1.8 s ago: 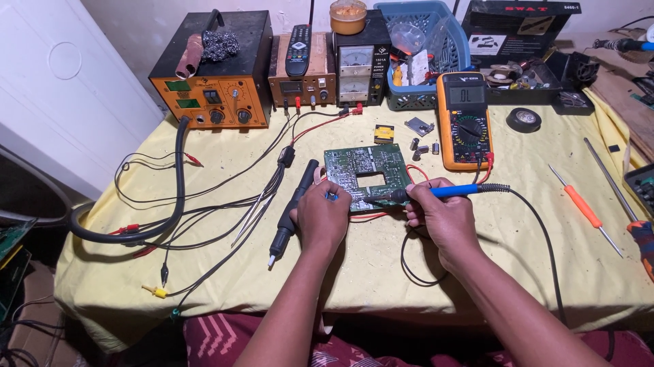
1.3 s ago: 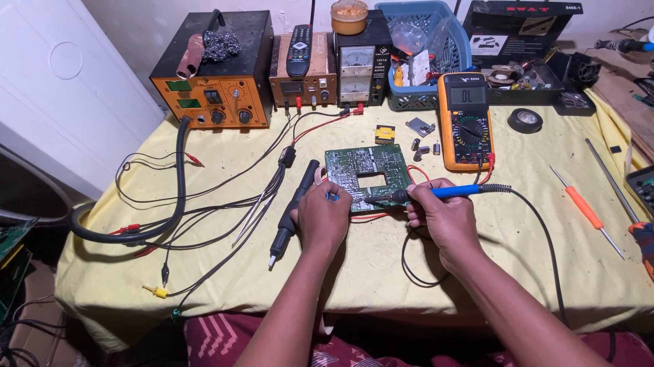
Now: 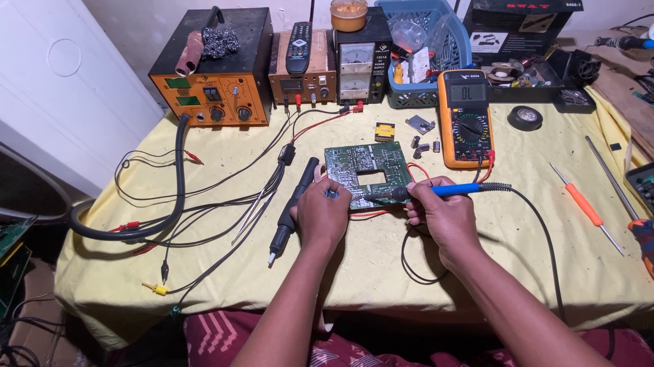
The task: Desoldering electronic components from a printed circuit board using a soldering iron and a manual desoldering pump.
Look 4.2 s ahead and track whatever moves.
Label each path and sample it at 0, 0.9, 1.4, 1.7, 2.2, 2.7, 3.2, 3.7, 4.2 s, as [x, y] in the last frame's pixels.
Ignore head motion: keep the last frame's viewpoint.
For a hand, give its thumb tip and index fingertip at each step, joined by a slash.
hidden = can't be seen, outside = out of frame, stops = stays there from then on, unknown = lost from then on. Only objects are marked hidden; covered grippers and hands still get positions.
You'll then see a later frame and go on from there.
small blue solder wire spool: [331, 194] [292, 207] [301, 218] [302, 219] [301, 219] [290, 211] [252, 203] [266, 197] [301, 199]
black desoldering pump: [289, 212] [289, 212] [289, 212] [289, 212] [289, 212] [302, 183] [285, 209] stops
left hand: [340, 194]/[345, 196] [308, 198]/[310, 199] [314, 210]/[314, 211] [314, 210]/[315, 210] [314, 211]/[315, 212] [306, 201]/[307, 203] [267, 189]/[270, 188] [278, 185]/[282, 189] [319, 194]/[320, 202]

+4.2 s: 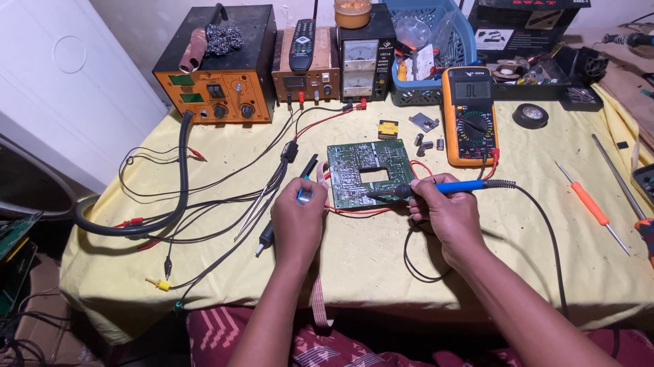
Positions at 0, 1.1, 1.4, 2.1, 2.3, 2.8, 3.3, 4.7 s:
small blue solder wire spool: [304, 196] [339, 191] [340, 191] [341, 191] [341, 191] [343, 189] [345, 190] [306, 192]
left hand: [321, 191]/[322, 199] [350, 188]/[347, 194] [350, 188]/[347, 194] [350, 188]/[348, 194] [351, 187]/[349, 194] [352, 187]/[349, 194] [352, 187]/[350, 191] [322, 182]/[320, 191]

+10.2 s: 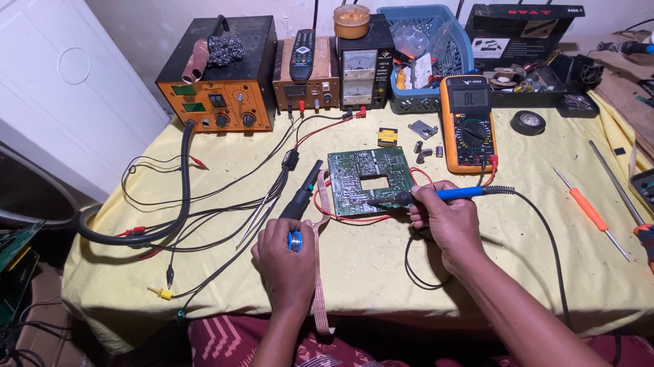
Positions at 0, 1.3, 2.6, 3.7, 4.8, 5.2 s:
small blue solder wire spool: [294, 241] [295, 242] [296, 240] [305, 206] [333, 207] [334, 207]
left hand: [305, 225]/[304, 236] [306, 225]/[305, 237] [306, 225]/[305, 237] [320, 200]/[321, 206] [343, 202]/[344, 204] [345, 202]/[344, 205]

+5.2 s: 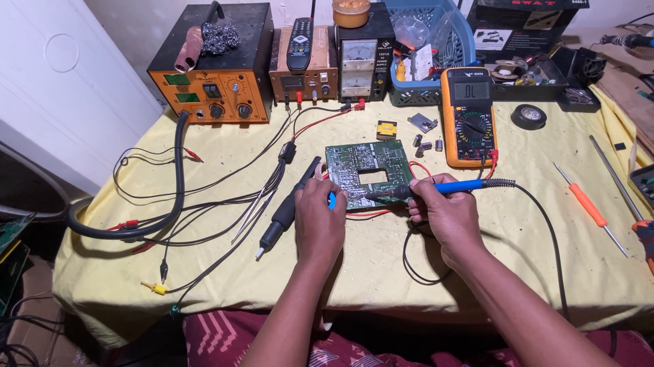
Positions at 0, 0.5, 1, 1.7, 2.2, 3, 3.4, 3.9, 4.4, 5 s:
small blue solder wire spool: [332, 200] [332, 200] [331, 200] [331, 201] [307, 209] [300, 236] stops
left hand: [343, 195]/[342, 198] [344, 195]/[343, 198] [342, 196]/[342, 197] [342, 197]/[342, 200] [320, 198]/[320, 202] [307, 222]/[308, 225] stops

